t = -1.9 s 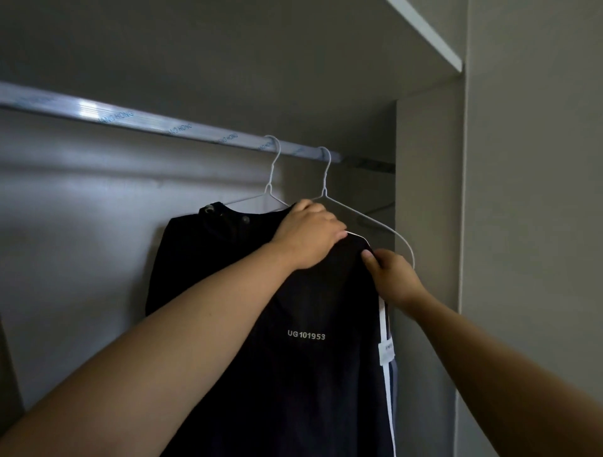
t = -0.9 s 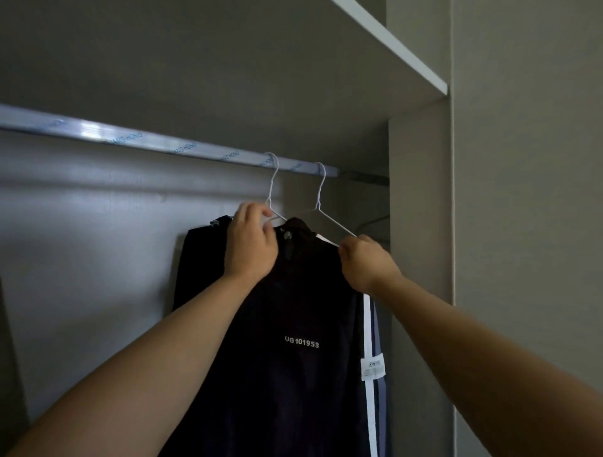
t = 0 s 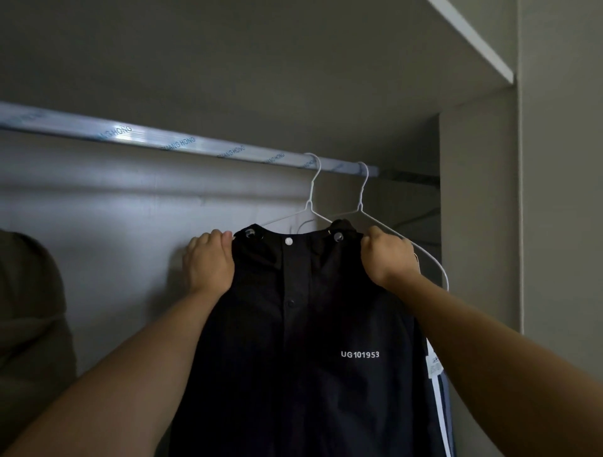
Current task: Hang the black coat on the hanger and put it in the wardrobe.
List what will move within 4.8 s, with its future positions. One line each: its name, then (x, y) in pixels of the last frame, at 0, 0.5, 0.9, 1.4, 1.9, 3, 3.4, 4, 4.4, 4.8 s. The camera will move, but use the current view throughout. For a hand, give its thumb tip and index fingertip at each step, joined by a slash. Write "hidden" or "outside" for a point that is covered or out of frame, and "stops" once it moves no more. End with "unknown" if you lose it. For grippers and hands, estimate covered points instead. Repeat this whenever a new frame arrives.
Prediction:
black coat with white stripes: (301, 349) (299, 350) (303, 343) (298, 343) (307, 349) (319, 349) (272, 357) (232, 384) (204, 327) (204, 327)
white wire hanger: (309, 209) (309, 209) (309, 209) (307, 208) (306, 209) (303, 207) (227, 199) (197, 203) (202, 210) (202, 210)
white wire hanger: (367, 217) (367, 217) (367, 217) (367, 217) (367, 217) (367, 217) (367, 217) (367, 217) (384, 237) (388, 231)
left hand: (221, 235)/(218, 248) (239, 227)/(238, 242) (244, 234)/(241, 244) (258, 223)/(254, 228) (236, 237)/(231, 252) (306, 199)/(300, 216) (226, 188)/(226, 211) (263, 170)/(267, 161) (368, 204)/(367, 211) (381, 221)/(393, 224)
right hand: (368, 234)/(370, 247) (363, 238)/(365, 247) (360, 237)/(360, 243) (348, 234)/(352, 243) (364, 237)/(370, 250) (363, 240)/(375, 259) (301, 232)/(309, 247) (299, 229)/(312, 255) (419, 278)/(431, 254) (419, 237)/(414, 249)

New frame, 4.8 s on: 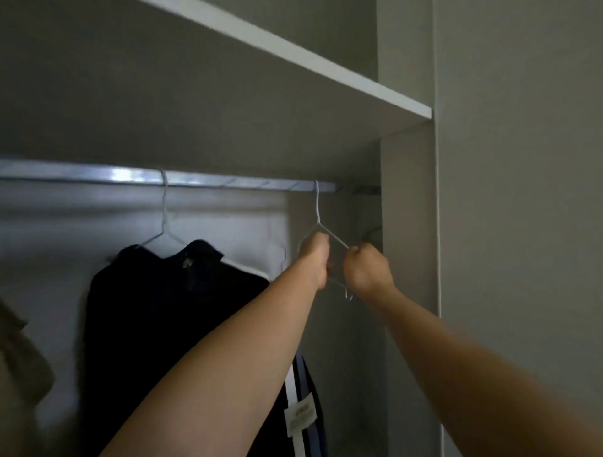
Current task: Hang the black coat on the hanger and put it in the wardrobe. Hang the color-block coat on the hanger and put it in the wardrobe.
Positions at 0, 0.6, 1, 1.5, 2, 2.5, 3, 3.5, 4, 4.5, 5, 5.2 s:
white wire hanger: (332, 247) (373, 197) outside hidden hidden hidden hidden hidden hidden hidden hidden hidden
left hand: (327, 237)/(338, 240) (350, 197)/(349, 195) (584, 285)/(580, 280) unknown
right hand: (352, 254)/(351, 264) (432, 181)/(427, 195) unknown

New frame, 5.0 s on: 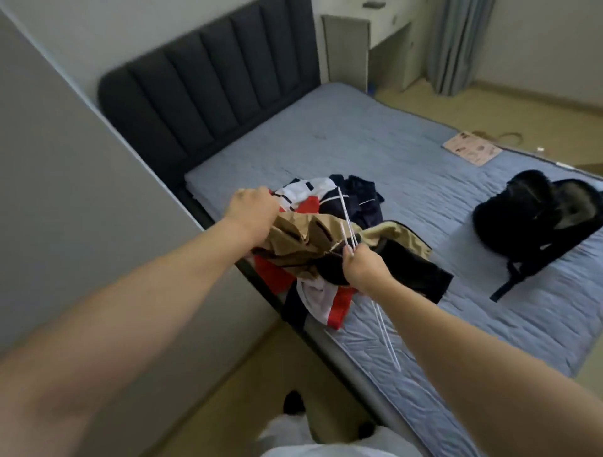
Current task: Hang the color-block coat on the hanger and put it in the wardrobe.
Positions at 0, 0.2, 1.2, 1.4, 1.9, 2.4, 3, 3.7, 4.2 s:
white wire hanger: (363, 269) (365, 270) outside outside outside outside outside outside outside
tan and black color-block coat: (330, 247) (297, 251) outside outside outside outside outside outside outside
left hand: (257, 211)/(265, 206) (196, 190)/(204, 198) unknown
right hand: (346, 248)/(354, 257) (346, 251)/(351, 263) outside outside unknown

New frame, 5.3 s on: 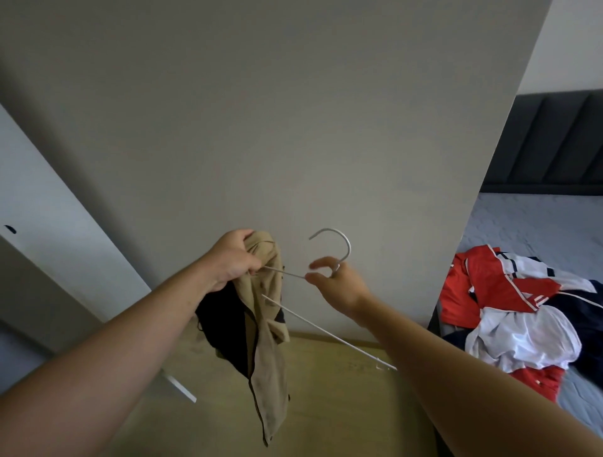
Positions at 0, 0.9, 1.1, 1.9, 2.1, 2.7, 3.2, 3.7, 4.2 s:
white wire hanger: (320, 297) (336, 302) (341, 302) (290, 300) (277, 296) (301, 325) (290, 298) (252, 289) (217, 268)
tan and black color-block coat: (247, 316) (327, 340) (331, 340) (269, 319) (268, 324) (319, 348) (293, 335) (252, 318) (235, 347)
left hand: (257, 271)/(264, 238) (320, 287)/(320, 272) (340, 272)/(317, 276) (285, 250)/(265, 257) (270, 251)/(261, 236) (294, 284)/(297, 239) (282, 254)/(259, 259) (243, 257)/(230, 258) (203, 235)/(192, 249)
right hand: (308, 274)/(309, 271) (336, 270)/(324, 277) (346, 286)/(332, 284) (306, 305)/(319, 293) (340, 314)/(336, 318) (285, 231)/(285, 238) (356, 284)/(350, 283) (319, 239)/(324, 247) (241, 261)/(256, 272)

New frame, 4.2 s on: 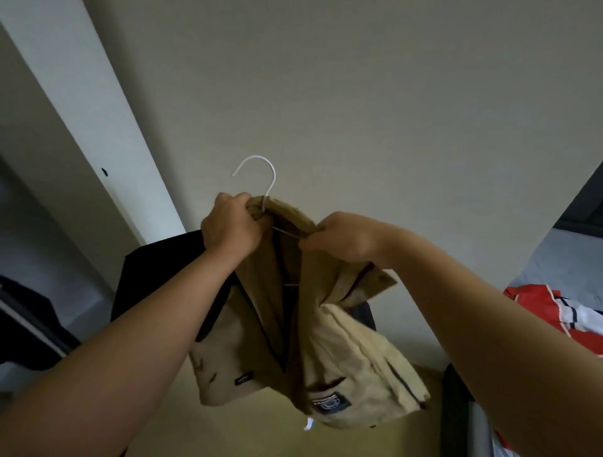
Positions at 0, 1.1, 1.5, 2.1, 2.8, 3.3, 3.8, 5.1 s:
black coat with white stripes: (30, 325) (30, 325) (30, 325) (30, 325) (30, 325) outside outside outside
white wire hanger: (273, 240) (175, 252) (109, 258) (37, 252) (12, 222) outside outside outside
tan and black color-block coat: (278, 316) (227, 345) (156, 361) (76, 319) (47, 265) outside outside outside
left hand: (267, 208)/(255, 218) (152, 274)/(139, 253) (55, 305)/(39, 295) outside outside outside outside outside
right hand: (300, 238)/(312, 251) (217, 256)/(225, 262) (159, 263)/(166, 270) (72, 260)/(76, 259) (43, 230)/(49, 229) (16, 227)/(24, 231) (5, 216)/(10, 222) outside

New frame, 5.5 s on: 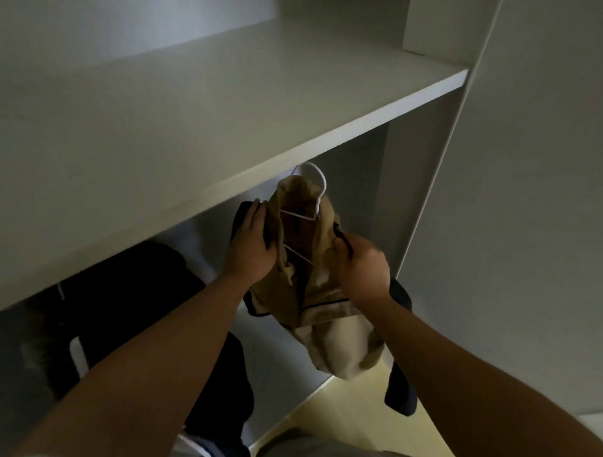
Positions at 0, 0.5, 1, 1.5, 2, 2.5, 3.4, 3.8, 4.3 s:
white wire hanger: (309, 219) (317, 180) (295, 141) (280, 156) (280, 167) (280, 167) (280, 167) (280, 167) hidden
tan and black color-block coat: (316, 287) (317, 255) (308, 233) (298, 243) (289, 247) (284, 252) (287, 226) (287, 222) (288, 227)
left hand: (278, 236)/(266, 201) (286, 190)/(278, 168) (292, 189)/(264, 163) (294, 199)/(268, 173) (278, 214)/(252, 196) (271, 199)/(267, 200) (292, 252)/(277, 242) (307, 274)/(303, 266) (300, 278)/(302, 277)
right hand: (341, 238)/(336, 244) (342, 200)/(341, 202) (321, 159)/(323, 157) (304, 165)/(310, 168) (305, 179)/(313, 168) (298, 237)/(323, 224) (323, 250)/(322, 250) (310, 263)/(309, 264) (307, 280)/(307, 282)

